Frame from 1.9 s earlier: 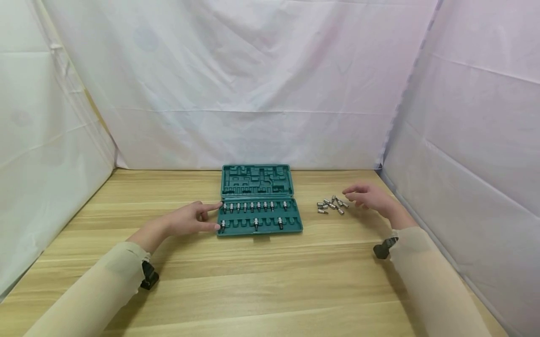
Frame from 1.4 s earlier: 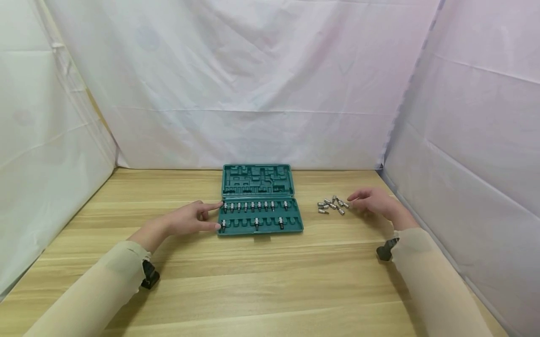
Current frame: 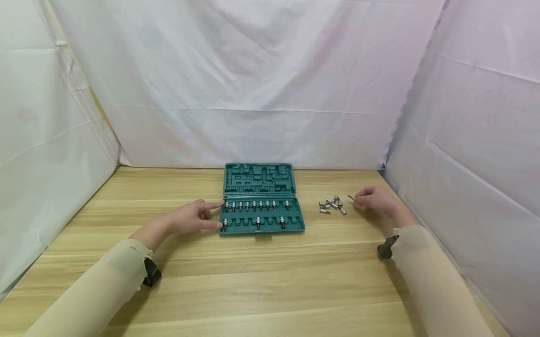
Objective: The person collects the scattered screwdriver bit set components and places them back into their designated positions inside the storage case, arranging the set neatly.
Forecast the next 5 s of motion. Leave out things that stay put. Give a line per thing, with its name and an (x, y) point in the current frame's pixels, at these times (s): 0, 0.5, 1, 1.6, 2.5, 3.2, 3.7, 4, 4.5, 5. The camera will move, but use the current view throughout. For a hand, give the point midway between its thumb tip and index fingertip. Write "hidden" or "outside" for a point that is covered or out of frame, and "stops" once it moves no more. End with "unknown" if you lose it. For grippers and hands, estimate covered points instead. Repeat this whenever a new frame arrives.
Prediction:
silver screwdriver bit socket: (352, 198) (348, 191) (340, 186) (334, 182) (309, 183) (286, 195) (282, 202) stops
right hand: (357, 202) (351, 191) (343, 183) (335, 183) (309, 183) (286, 195) (282, 202) stops

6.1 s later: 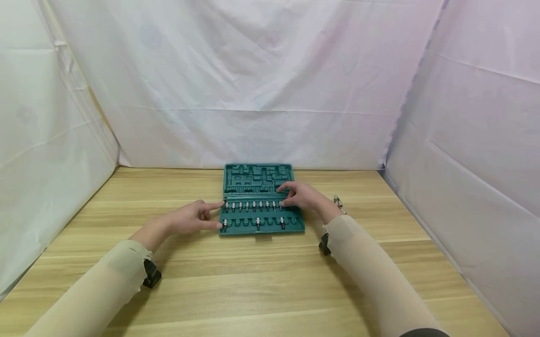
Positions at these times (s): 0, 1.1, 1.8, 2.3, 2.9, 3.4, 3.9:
right hand: (279, 198) (280, 197) (311, 189) (333, 198) (347, 212) (347, 215) (345, 217)

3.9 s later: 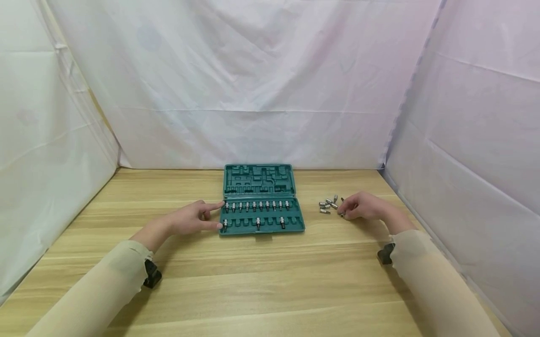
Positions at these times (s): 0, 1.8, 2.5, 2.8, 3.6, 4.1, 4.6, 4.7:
silver screwdriver bit socket: (341, 213) (318, 193) (304, 192) (298, 196) (294, 204) stops
right hand: (345, 217) (317, 193) (304, 193) (298, 196) (296, 203) stops

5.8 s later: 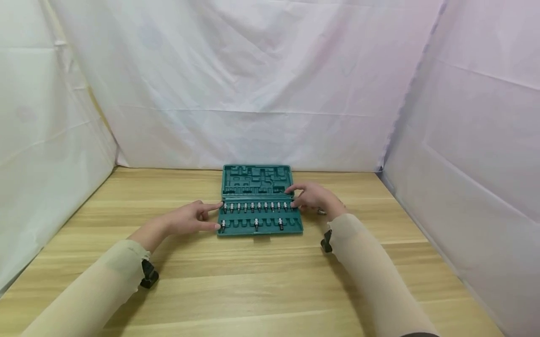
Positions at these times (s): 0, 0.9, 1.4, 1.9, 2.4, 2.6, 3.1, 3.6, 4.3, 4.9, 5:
silver screwdriver bit socket: (343, 204) (343, 204) (343, 204) (343, 204) (343, 204) (343, 204) (343, 204) (342, 204) (345, 204) (339, 193) (334, 193)
right hand: (289, 199) (288, 199) (289, 198) (289, 198) (307, 185) (322, 184) (346, 199) (346, 206) (348, 208) (340, 195) (335, 194)

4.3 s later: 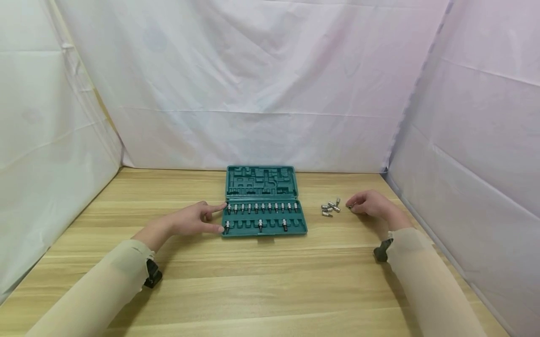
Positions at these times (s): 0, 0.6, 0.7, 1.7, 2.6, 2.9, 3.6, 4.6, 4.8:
silver screwdriver bit socket: (349, 205) (343, 194) (338, 194) (294, 198) (263, 200) (253, 205) (235, 221) (235, 225) (235, 226)
right hand: (352, 210) (345, 196) (339, 195) (294, 198) (262, 200) (252, 206) (235, 224) stops

